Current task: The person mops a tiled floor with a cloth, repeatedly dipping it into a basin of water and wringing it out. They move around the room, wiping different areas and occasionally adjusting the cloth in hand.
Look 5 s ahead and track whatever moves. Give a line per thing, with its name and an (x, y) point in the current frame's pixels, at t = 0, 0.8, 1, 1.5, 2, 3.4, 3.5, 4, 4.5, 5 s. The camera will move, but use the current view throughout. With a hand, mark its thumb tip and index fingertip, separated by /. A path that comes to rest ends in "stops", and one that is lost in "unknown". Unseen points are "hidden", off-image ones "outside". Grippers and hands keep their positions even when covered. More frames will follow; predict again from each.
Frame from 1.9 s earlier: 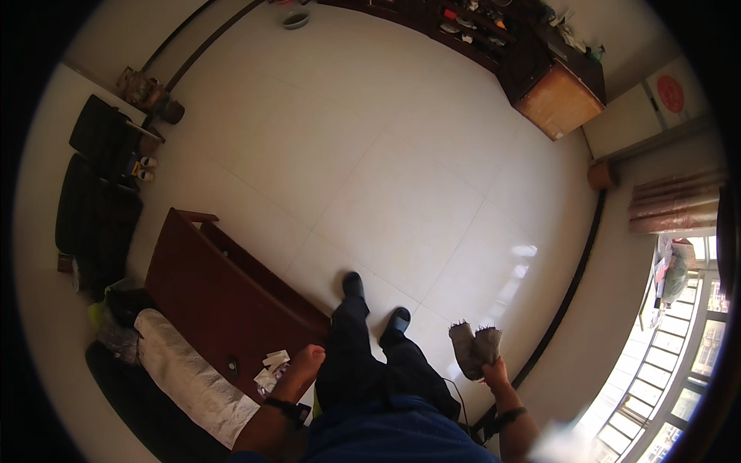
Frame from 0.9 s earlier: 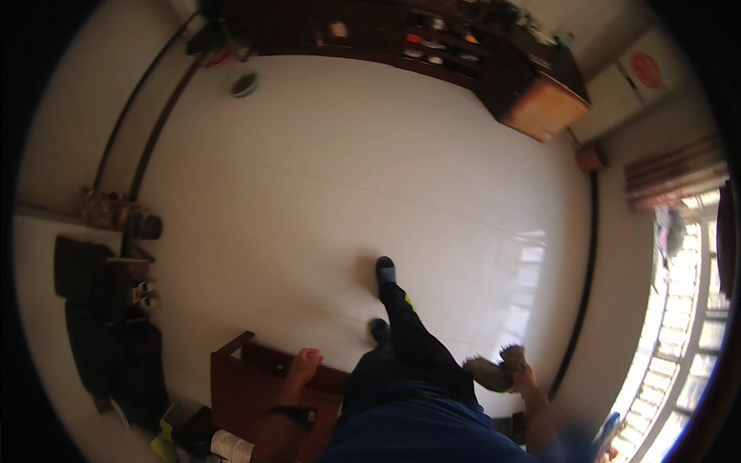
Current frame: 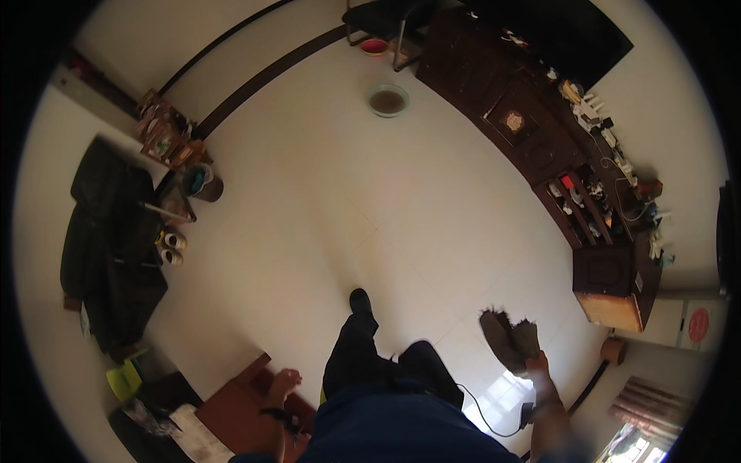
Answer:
gray and maroon cleaning cloth: (511, 340) (485, 195) (463, 126) (401, 49) (395, 65) (381, 109) (382, 103) (382, 92) (381, 105) (382, 108)
left hand: (297, 372)/(300, 379) (297, 221)/(299, 228) (302, 158)/(300, 165) (394, 57)/(394, 56) (389, 63)/(386, 65) (377, 111)/(373, 117) (378, 100)/(378, 111) (384, 93)/(388, 100) (379, 99)/(380, 106) (376, 106)/(375, 113)
right hand: (529, 360)/(534, 351) (496, 200)/(497, 211) (478, 126)/(477, 137) (414, 37)/(408, 51) (401, 62)/(409, 76) (385, 107)/(385, 108) (386, 101)/(386, 100) (386, 87)/(383, 90) (390, 102)/(391, 106) (386, 106)/(398, 111)

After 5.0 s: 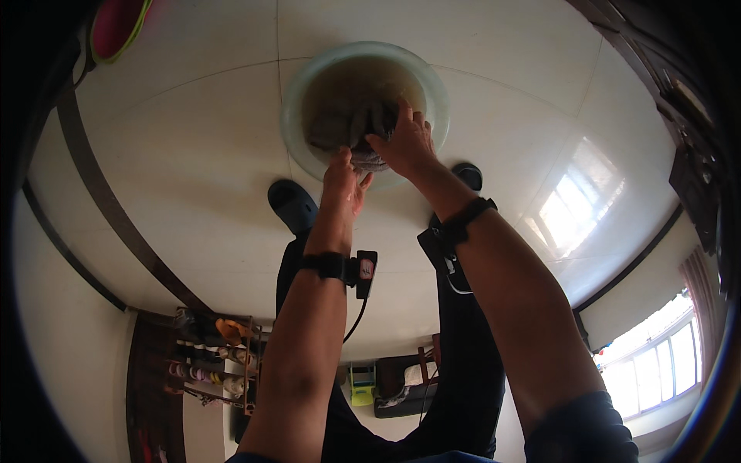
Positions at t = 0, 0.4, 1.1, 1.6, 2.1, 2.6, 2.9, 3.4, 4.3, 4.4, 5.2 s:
gray and maroon cleaning cloth: (361, 133) (358, 136) (348, 175) (347, 170) (367, 139) (360, 157) (361, 215) (373, 194) (366, 169) (370, 188) (381, 277)
left hand: (345, 146)/(352, 146) (347, 140)/(341, 143) (327, 142)/(350, 132) (336, 133)/(359, 129) (326, 123)/(321, 124) (355, 151)/(370, 155) (353, 182)/(364, 178) (347, 170)/(365, 162) (337, 132)/(339, 136) (338, 145)/(346, 148) (347, 232)/(372, 197)
right hand: (373, 135)/(405, 101) (378, 130)/(394, 109) (351, 179)/(353, 190) (351, 130)/(360, 132) (400, 121)/(406, 128) (356, 224)/(361, 198) (327, 156)/(329, 144) (379, 103)/(359, 140) (352, 161)/(341, 156) (356, 176)/(344, 169) (388, 265)/(363, 262)

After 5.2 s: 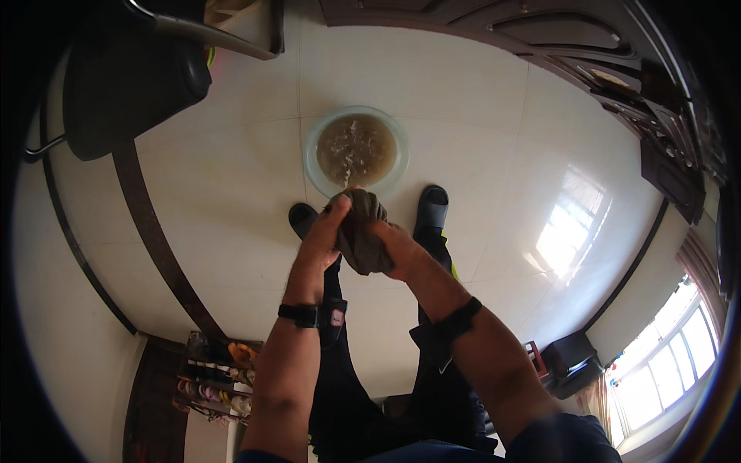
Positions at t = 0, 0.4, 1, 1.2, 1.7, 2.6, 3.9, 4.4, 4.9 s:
gray and maroon cleaning cloth: (362, 231) (375, 264) (370, 279) (372, 288) (368, 311) outside outside outside outside
left hand: (341, 197)/(356, 190) (363, 223)/(363, 207) (368, 245)/(376, 234) (369, 254)/(375, 241) (371, 280)/(379, 266) outside outside outside unknown
right hand: (365, 221)/(352, 225) (366, 252)/(357, 244) (356, 321)/(394, 263) (359, 334)/(399, 280) (352, 360)/(397, 313) outside outside outside unknown

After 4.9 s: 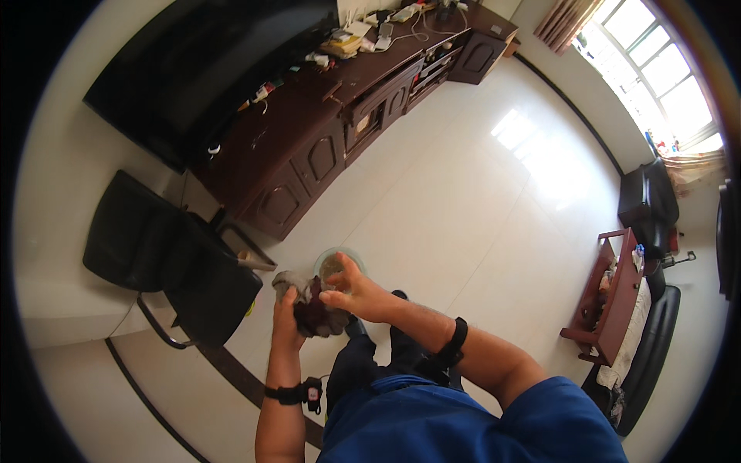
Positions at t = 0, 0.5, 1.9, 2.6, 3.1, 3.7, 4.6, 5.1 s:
gray and maroon cleaning cloth: (309, 307) (306, 295) (291, 285) (414, 241) (525, 200) (539, 127) (556, 86) (561, 67)
left hand: (292, 286)/(303, 277) (294, 283)/(290, 254) (283, 270)/(284, 264) (413, 226)/(405, 220) (501, 192)/(493, 186) (533, 118)/(535, 112) (554, 82)/(550, 76) (559, 64)/(558, 61)
right hand: (319, 304)/(335, 261) (312, 307)/(294, 297) (296, 306)/(310, 289) (419, 260)/(420, 245) (525, 209)/(522, 203) (538, 132)/(531, 131) (557, 89)/(553, 92) (563, 73)/(558, 74)

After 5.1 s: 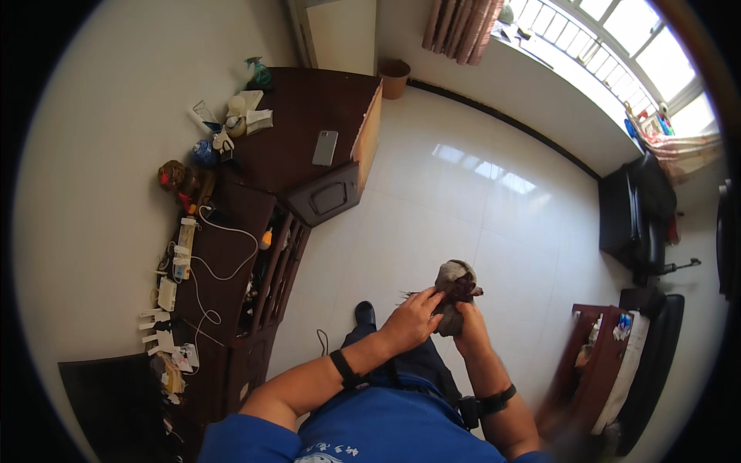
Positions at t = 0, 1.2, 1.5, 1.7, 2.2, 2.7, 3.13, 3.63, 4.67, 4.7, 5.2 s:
gray and maroon cleaning cloth: (454, 293) (470, 240) (457, 230) (457, 225) (453, 216) (453, 210) (424, 218) (346, 295) (365, 312) (366, 313) (376, 318)
gray smartphone: (325, 148) (324, 144) (322, 144) (321, 146) (317, 147) (317, 173) (245, 307) (195, 394) (210, 392) stops
left hand: (439, 318)/(441, 292) (331, 173)/(309, 160) (328, 176)/(310, 161) (330, 179)/(310, 166) (335, 171)/(321, 172) (343, 187)/(346, 189) (284, 317)/(286, 317) (231, 388)/(235, 388) (236, 389)/(243, 400) (237, 390)/(243, 403) (235, 393)/(236, 406)
right hand: (460, 304)/(452, 294) (475, 238)/(473, 241) (461, 231)/(463, 233) (460, 225)/(462, 228) (458, 215)/(458, 216) (457, 207)/(455, 210) (427, 214)/(423, 215) (352, 290)/(352, 289) (367, 315)/(374, 311) (367, 316)/(374, 312) (379, 321)/(386, 317)

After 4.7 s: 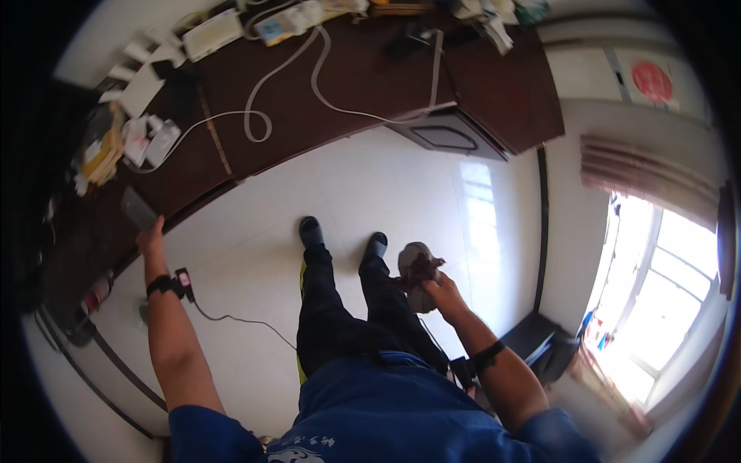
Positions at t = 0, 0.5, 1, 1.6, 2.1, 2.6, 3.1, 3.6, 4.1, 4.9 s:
gray and maroon cleaning cloth: (418, 274) (416, 282) (429, 283) (490, 294) (486, 298) (482, 289) (500, 291) (471, 270) (454, 244) (454, 193)
left hand: (162, 214)/(154, 230) (154, 213)/(140, 227) (266, 245)/(255, 236) (490, 299)/(479, 288) (482, 285)/(471, 283) (474, 285)/(473, 275) (501, 296)/(498, 280) (460, 276)/(452, 261) (450, 258)/(444, 242) (417, 233)/(409, 227)
right hand: (426, 282)/(422, 278) (423, 291)/(421, 287) (433, 295)/(433, 291) (490, 309)/(485, 305) (491, 317)/(490, 315) (480, 321)/(486, 308) (515, 295)/(502, 280) (482, 271)/(476, 267) (468, 250)/(464, 242) (455, 193)/(458, 194)

